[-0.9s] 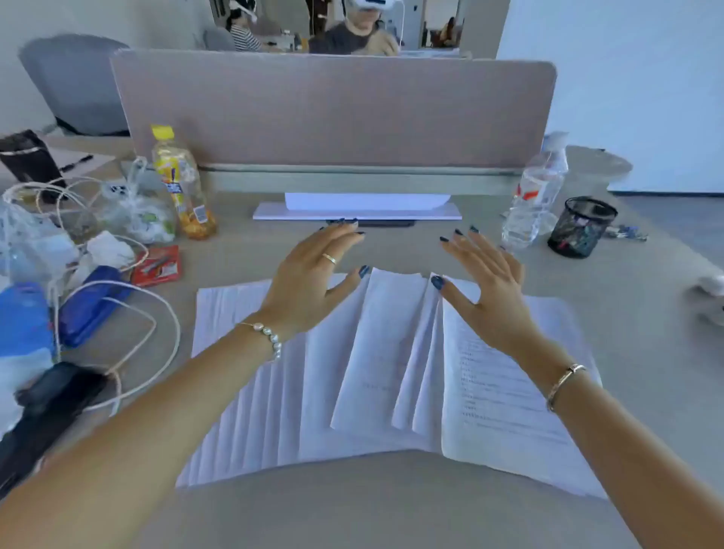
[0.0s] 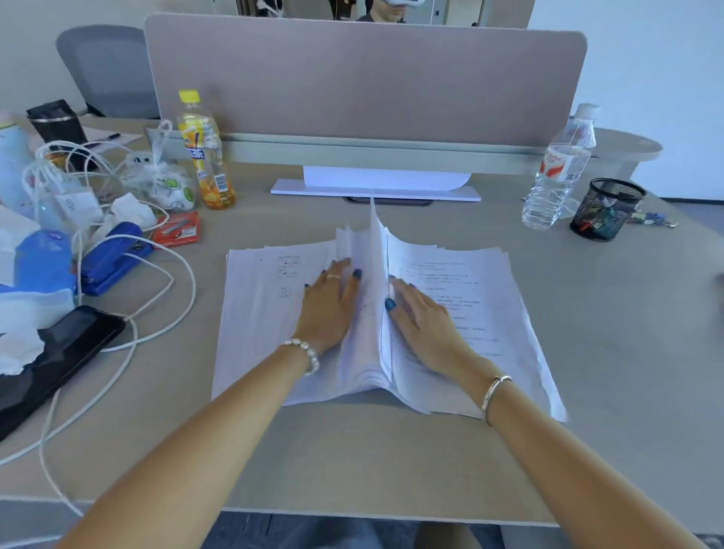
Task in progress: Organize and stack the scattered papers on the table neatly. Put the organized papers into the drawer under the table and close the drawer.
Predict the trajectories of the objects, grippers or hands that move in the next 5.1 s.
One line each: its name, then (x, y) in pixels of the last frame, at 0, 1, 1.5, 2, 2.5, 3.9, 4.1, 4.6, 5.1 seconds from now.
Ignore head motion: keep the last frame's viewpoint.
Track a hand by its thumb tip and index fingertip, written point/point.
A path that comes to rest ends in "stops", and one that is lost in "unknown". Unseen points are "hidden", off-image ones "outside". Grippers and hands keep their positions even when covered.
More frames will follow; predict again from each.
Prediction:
stack of white printed papers: (382, 323) (375, 332) (369, 331) (355, 326) (388, 141) (558, 240) (660, 253) outside outside
left hand: (357, 277)/(348, 263) (286, 291)/(278, 283) (307, 276)/(282, 276) (310, 294)/(299, 272) (341, 189)/(316, 147) (496, 299)/(489, 295) (610, 317)/(601, 318) outside outside
right hand: (391, 303)/(390, 275) (425, 308)/(433, 284) (417, 311)/(442, 284) (383, 320)/(423, 274) (432, 204)/(471, 170) (628, 322)/(617, 330) outside outside outside

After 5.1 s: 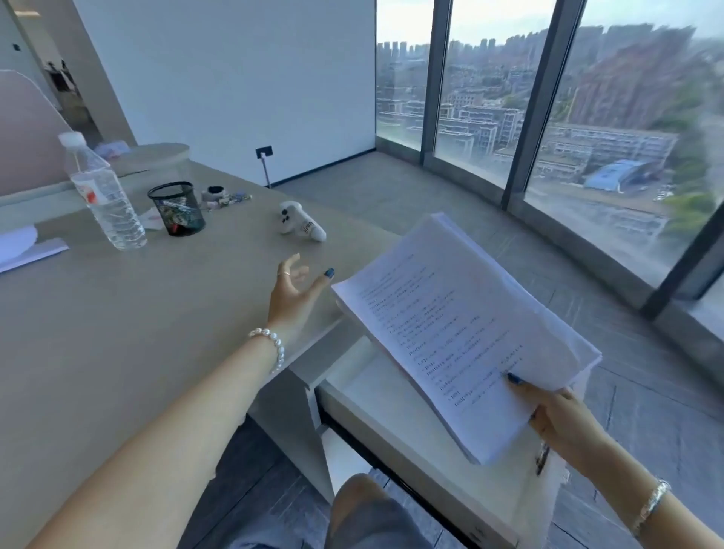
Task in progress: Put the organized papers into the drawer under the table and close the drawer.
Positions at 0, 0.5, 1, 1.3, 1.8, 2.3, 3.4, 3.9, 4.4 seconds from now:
stack of white printed papers: (464, 334) (473, 359) (457, 374) (474, 382) (438, 391) (430, 411) (430, 411) hidden hidden
light gray cabinet drawer: (447, 424) (447, 424) (447, 424) (447, 424) (447, 424) (447, 424) (401, 384) (375, 355) (372, 347)
left hand: (332, 272)/(302, 256) (358, 286)/(344, 275) (360, 286)/(346, 283) (358, 286)/(345, 284) (357, 286)/(345, 284) (357, 288)/(346, 284) (357, 285)/(346, 284) (348, 277)/(342, 282) (351, 267)/(343, 286)
right hand: (512, 383)/(505, 366) (520, 402)/(511, 388) (512, 411)/(505, 394) (531, 420)/(526, 401) (486, 397)/(477, 391) (498, 422)/(507, 392) (407, 394)/(449, 346) (357, 359)/(393, 321) (355, 359)/(394, 311)

